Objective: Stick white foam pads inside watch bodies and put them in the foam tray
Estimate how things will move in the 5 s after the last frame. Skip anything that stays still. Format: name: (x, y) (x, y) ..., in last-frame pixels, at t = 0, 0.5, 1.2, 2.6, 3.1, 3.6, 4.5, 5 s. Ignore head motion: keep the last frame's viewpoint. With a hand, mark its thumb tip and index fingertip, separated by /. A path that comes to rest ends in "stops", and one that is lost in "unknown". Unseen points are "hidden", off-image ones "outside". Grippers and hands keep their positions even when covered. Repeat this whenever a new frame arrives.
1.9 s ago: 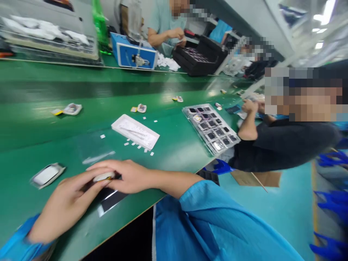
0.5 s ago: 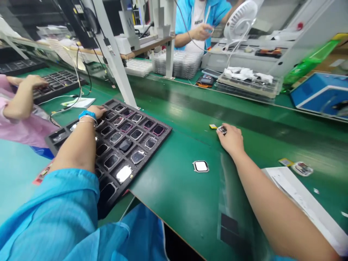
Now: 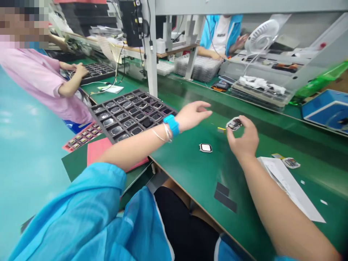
white watch body with battery: (234, 124) (247, 159) (250, 166) (248, 159) (249, 162) (254, 168) (253, 171) (246, 156)
left hand: (211, 115)/(212, 109) (256, 167)/(256, 155) (260, 184)/(253, 160) (254, 175)/(249, 156) (258, 170)/(253, 155) (261, 173)/(255, 161) (268, 188)/(256, 166) (257, 163)/(250, 150)
right hand: (229, 130)/(237, 118) (258, 174)/(256, 164) (254, 174)/(245, 172) unknown

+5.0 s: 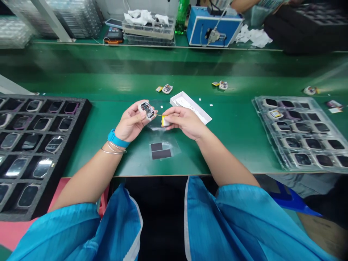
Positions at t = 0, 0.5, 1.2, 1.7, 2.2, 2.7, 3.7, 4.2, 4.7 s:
white watch body with battery: (147, 111) (159, 124) (152, 135) (153, 138) (154, 129) (154, 131) (157, 127) (156, 124) (159, 120)
left hand: (151, 113)/(147, 103) (160, 123)/(163, 117) (156, 133)/(158, 128) (158, 136)/(159, 132) (157, 125)/(154, 124) (158, 126)/(156, 124) (160, 128)/(159, 123) (155, 122)/(161, 117) (163, 124)/(166, 115)
right hand: (162, 119)/(164, 115) (164, 115)/(159, 109) (162, 145)/(160, 145) (161, 144)/(161, 146) (158, 130)/(164, 129) (158, 129)/(158, 123) (160, 118)/(163, 120) (158, 125)/(156, 128) (155, 129)/(158, 114)

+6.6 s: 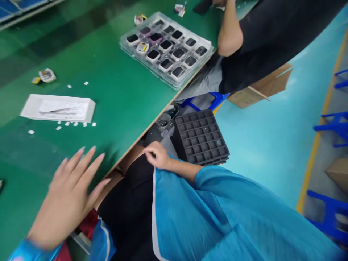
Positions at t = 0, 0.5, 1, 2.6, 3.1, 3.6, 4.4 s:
black foam compartment tray: (201, 136) (203, 135) (237, 123) hidden outside stops
right hand: (145, 154)/(143, 152) (184, 146)/(186, 145) (231, 157)/(238, 160) outside outside (1, 171)/(4, 169) (6, 161)/(15, 165)

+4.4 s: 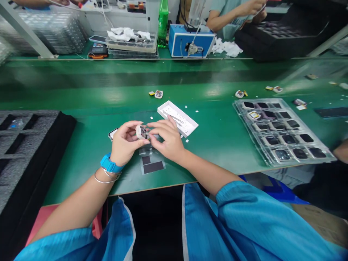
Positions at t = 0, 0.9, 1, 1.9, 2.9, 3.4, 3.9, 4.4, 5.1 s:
white watch body with battery: (142, 132) (141, 133) (145, 137) (138, 143) (140, 148) (142, 141) stops
small dark adhesive pad: hidden hidden hidden hidden (149, 158) (143, 142) (143, 141) (146, 134) hidden
left hand: (151, 143)/(140, 124) (142, 137)/(143, 123) (145, 138)/(147, 125) (143, 141)/(144, 136) (145, 146)/(146, 141) (147, 137)/(144, 134) stops
right hand: (152, 132)/(150, 136) (154, 131)/(151, 127) (153, 133)/(149, 127) (152, 147)/(151, 148) (150, 156)/(153, 159) (145, 141)/(146, 133) (146, 139)/(148, 135) (148, 133)/(152, 128) (146, 138)/(145, 127)

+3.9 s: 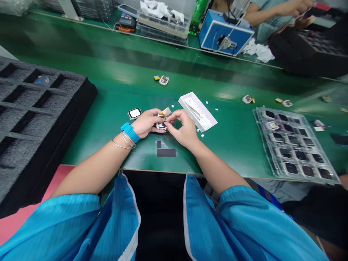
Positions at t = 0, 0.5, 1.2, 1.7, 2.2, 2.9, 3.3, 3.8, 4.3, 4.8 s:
white watch body with battery: (161, 125) (160, 124) (160, 125) (163, 124) (164, 118) (67, 54) (62, 86) (62, 86) (88, 92) (112, 98)
white watch body with battery: (164, 80) (164, 80) (164, 80) (164, 80) (164, 80) (164, 80) (164, 80) (134, 75) (174, 92) (214, 116)
small dark adhesive pad: (163, 125) (168, 119) hidden hidden hidden hidden hidden hidden hidden hidden
left hand: (166, 120)/(164, 117) (165, 122)/(163, 118) (166, 122)/(163, 118) (167, 124)/(166, 118) (166, 119)/(167, 111) (86, 71)/(80, 54) (104, 82)/(101, 72) (115, 84)/(120, 78) unknown
right hand: (167, 123)/(171, 120) (170, 118)/(176, 114) (165, 123)/(167, 112) (170, 116)/(168, 117) (165, 122)/(164, 118) (166, 119)/(167, 109) (158, 94)/(157, 91) (139, 82)/(143, 78) (171, 99)/(167, 86) (184, 113)/(182, 100)

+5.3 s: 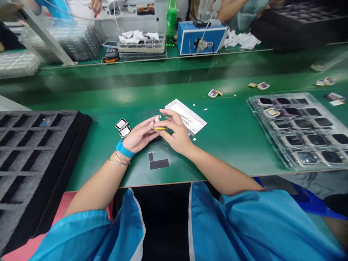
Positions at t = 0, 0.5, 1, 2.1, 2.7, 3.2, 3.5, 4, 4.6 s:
white watch body with battery: (157, 121) (155, 124) (156, 125) (158, 125) (160, 125) (152, 121) (152, 120) (162, 132) (156, 130)
left hand: (156, 123)/(159, 117) (154, 126)/(155, 115) (159, 133)/(155, 115) (156, 131)/(155, 115) (159, 134)/(157, 118) (149, 125)/(149, 113) (148, 124)/(148, 113) (158, 133)/(162, 123) (155, 129)/(152, 127)
right hand: (159, 128)/(154, 127) (164, 123)/(163, 119) (158, 129)/(155, 131) (163, 124)/(161, 123) (162, 127)/(161, 130) (153, 133)/(155, 127) (161, 127)/(160, 120) (160, 125)/(158, 123) (157, 136)/(156, 135)

